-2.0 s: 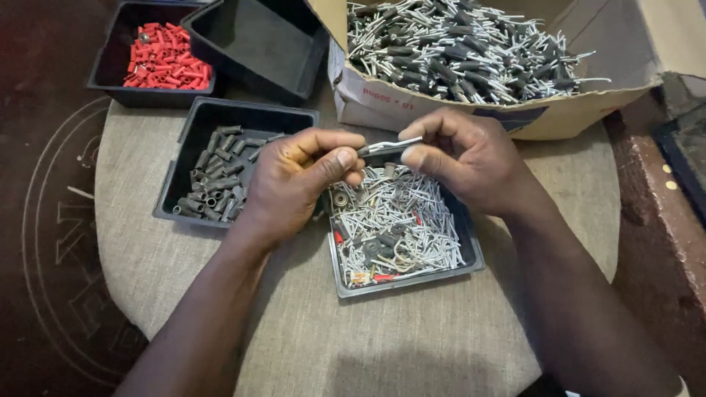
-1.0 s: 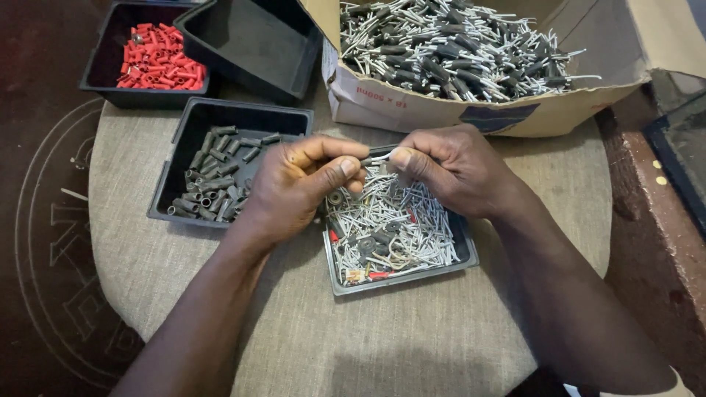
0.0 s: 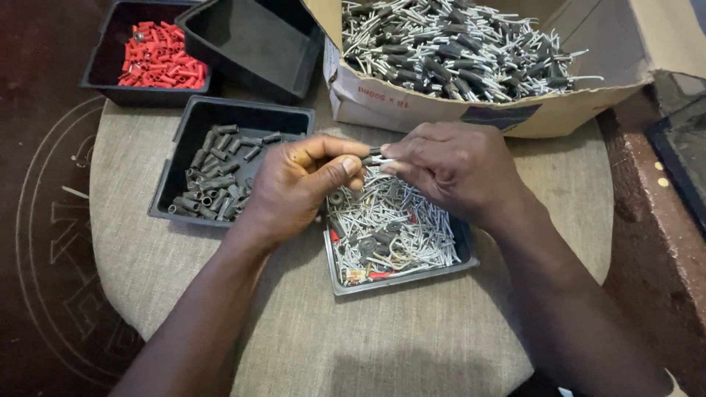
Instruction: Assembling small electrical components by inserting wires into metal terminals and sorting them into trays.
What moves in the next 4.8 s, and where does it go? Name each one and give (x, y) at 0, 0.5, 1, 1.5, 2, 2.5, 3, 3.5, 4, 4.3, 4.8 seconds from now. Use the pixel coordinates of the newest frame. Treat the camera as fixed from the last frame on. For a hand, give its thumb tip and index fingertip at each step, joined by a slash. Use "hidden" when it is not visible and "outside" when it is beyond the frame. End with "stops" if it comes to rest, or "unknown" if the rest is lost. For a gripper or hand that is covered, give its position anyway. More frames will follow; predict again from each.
dark grey sleeve with white wires: (365, 160) (361, 156) (365, 159) (368, 162) (460, 35) hidden hidden hidden hidden hidden hidden
dark grey tubular sleeve: hidden hidden hidden hidden hidden hidden hidden hidden (329, 137) (339, 147) (357, 153)
left hand: (356, 162)/(366, 146) (350, 162)/(361, 145) (354, 159)/(364, 145) (358, 170)/(365, 136) (280, 116)/(287, 92) (236, 138)/(242, 124) (247, 148)/(258, 135) (288, 131)/(290, 115) (329, 149)/(335, 119) (344, 152)/(348, 129) (348, 162)/(353, 142)
right hand: (390, 161)/(382, 159) (386, 165)/(379, 141) (389, 162)/(382, 166) (370, 169)/(366, 137) (465, 30)/(470, 17) (406, 145)/(399, 134) (394, 185)/(391, 164) (385, 204)/(369, 200) (401, 167)/(386, 166) (408, 161)/(396, 165) (403, 145)/(394, 142)

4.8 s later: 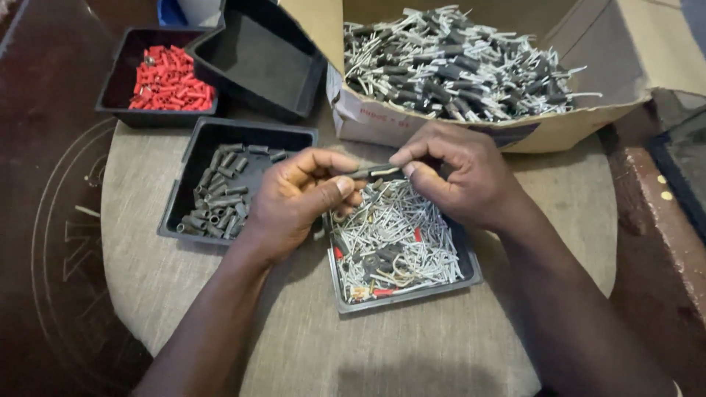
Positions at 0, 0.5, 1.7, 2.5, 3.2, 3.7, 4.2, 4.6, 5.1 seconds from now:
dark grey tubular sleeve: (360, 174) (369, 179) (366, 159) (360, 166) (356, 162) (358, 164) (360, 166) stops
bent white wire piece: (385, 172) (378, 178) (391, 160) (381, 165) (375, 158) (376, 160) hidden hidden hidden
short white wire piece: hidden hidden hidden hidden (418, 154) (400, 158) (388, 161) (387, 168) hidden
left hand: (351, 184)/(356, 163) (358, 185)/(369, 166) (353, 159)/(366, 143) (348, 168)/(358, 150) (343, 164)/(354, 148) (346, 167)/(356, 148) (348, 168)/(357, 151) stops
right hand: (404, 166)/(395, 163) (384, 177)/(376, 168) (418, 184)/(416, 184) (397, 163)/(395, 151) (429, 143)/(422, 131) (417, 157)/(421, 141) (405, 161)/(409, 150) (390, 182)/(389, 158) (430, 210)/(425, 208)

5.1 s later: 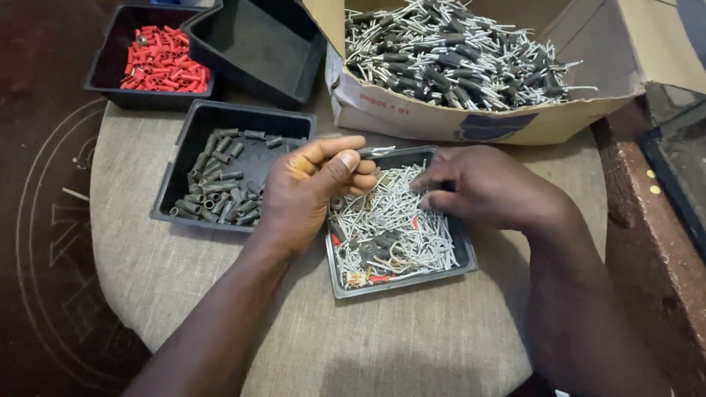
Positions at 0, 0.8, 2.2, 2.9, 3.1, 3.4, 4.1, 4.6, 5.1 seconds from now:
short white wire piece: hidden hidden hidden hidden hidden hidden (421, 188) (396, 161) (394, 150)
right hand: (428, 198)/(424, 196) (418, 193)/(412, 199) (407, 213)/(410, 211) (391, 205)/(401, 203) (411, 199)/(422, 205) (406, 221)/(415, 222) (417, 187)/(423, 184) (415, 168)/(408, 157) (410, 156)/(404, 146)

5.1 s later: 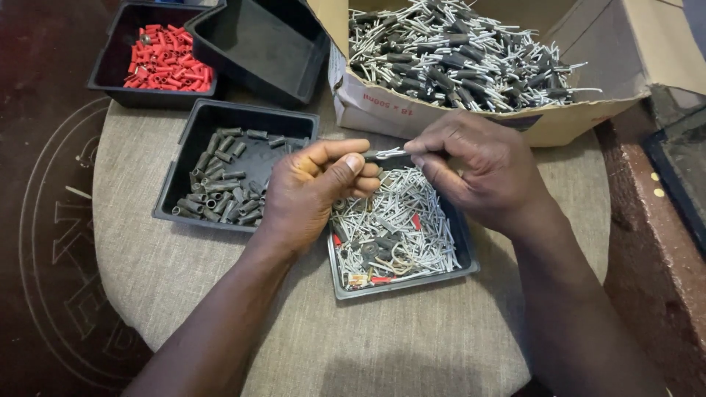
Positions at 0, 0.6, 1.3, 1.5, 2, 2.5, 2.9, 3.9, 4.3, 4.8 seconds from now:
dark grey tubular sleeve: (368, 156) (370, 156) (379, 164) (382, 169) (374, 161) (369, 160) (372, 163) stops
left hand: (359, 162)/(369, 144) (361, 163)/(369, 146) (373, 172)/(377, 154) (376, 178)/(381, 160) (363, 168)/(372, 150) (359, 163)/(367, 149) (363, 168)/(372, 155) (364, 165)/(369, 148) (365, 171)/(373, 153) (362, 165)/(371, 150)
right hand: (413, 157)/(407, 147) (407, 157)/(404, 152) (406, 171)/(416, 164) (407, 174)/(420, 163) (409, 178)/(404, 163) (394, 170)/(390, 152) (387, 166)/(392, 161) (386, 176)/(385, 163) (387, 172)/(382, 162) (375, 174)/(374, 150)

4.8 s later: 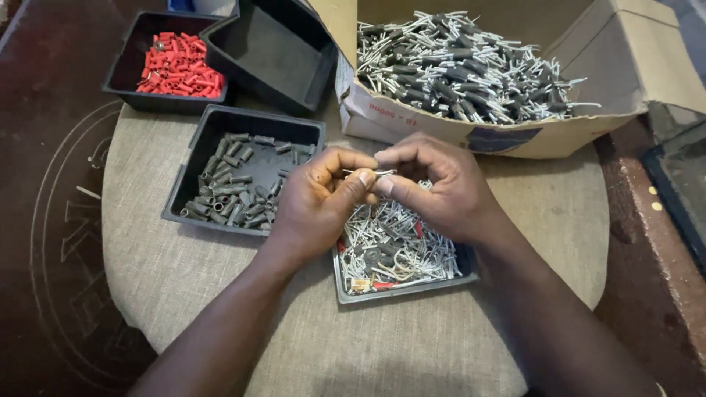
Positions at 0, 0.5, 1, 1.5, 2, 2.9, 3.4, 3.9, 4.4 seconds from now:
dark grey tubular sleeve: (381, 173) (369, 172) (377, 175) (382, 176) (381, 168) (379, 171) (376, 180) (410, 147) (508, 64)
left hand: (367, 172)/(377, 158) (351, 165)/(358, 130) (365, 164)/(385, 156) (370, 167)/(385, 152) (361, 165)/(375, 149) (377, 177)/(387, 152) (374, 183)/(382, 164) (366, 179)/(356, 118) (256, 144)/(264, 127)
right hand: (380, 181)/(379, 158) (372, 182)/(372, 163) (374, 187)/(382, 172) (385, 182)/(393, 167) (381, 178)/(383, 155) (393, 176)/(389, 165) (385, 187)/(385, 175) (419, 156)/(409, 135) (515, 69)/(508, 66)

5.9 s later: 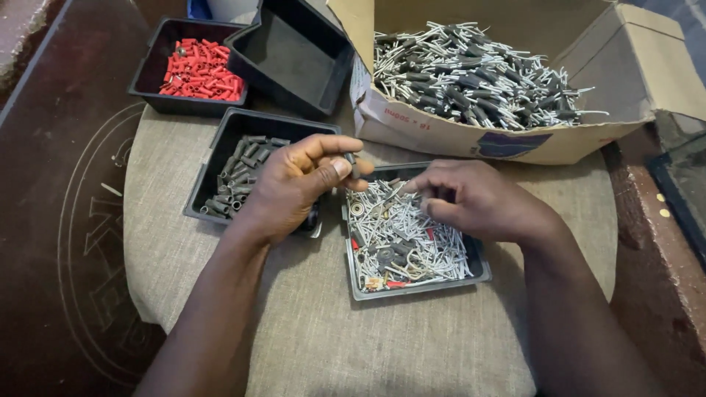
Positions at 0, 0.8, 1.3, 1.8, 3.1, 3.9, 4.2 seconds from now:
left hand: (347, 165)/(361, 144) (335, 153)/(350, 141) (294, 162)/(288, 137) (302, 187)/(307, 186) (322, 169)/(316, 162) (363, 176)/(370, 152) (361, 174)/(369, 151)
right hand: (423, 205)/(412, 201) (426, 190)/(413, 184) (424, 195)/(412, 185) (424, 226)/(419, 212) (422, 206)/(416, 195) (433, 228)/(432, 230) (426, 227)/(421, 224)

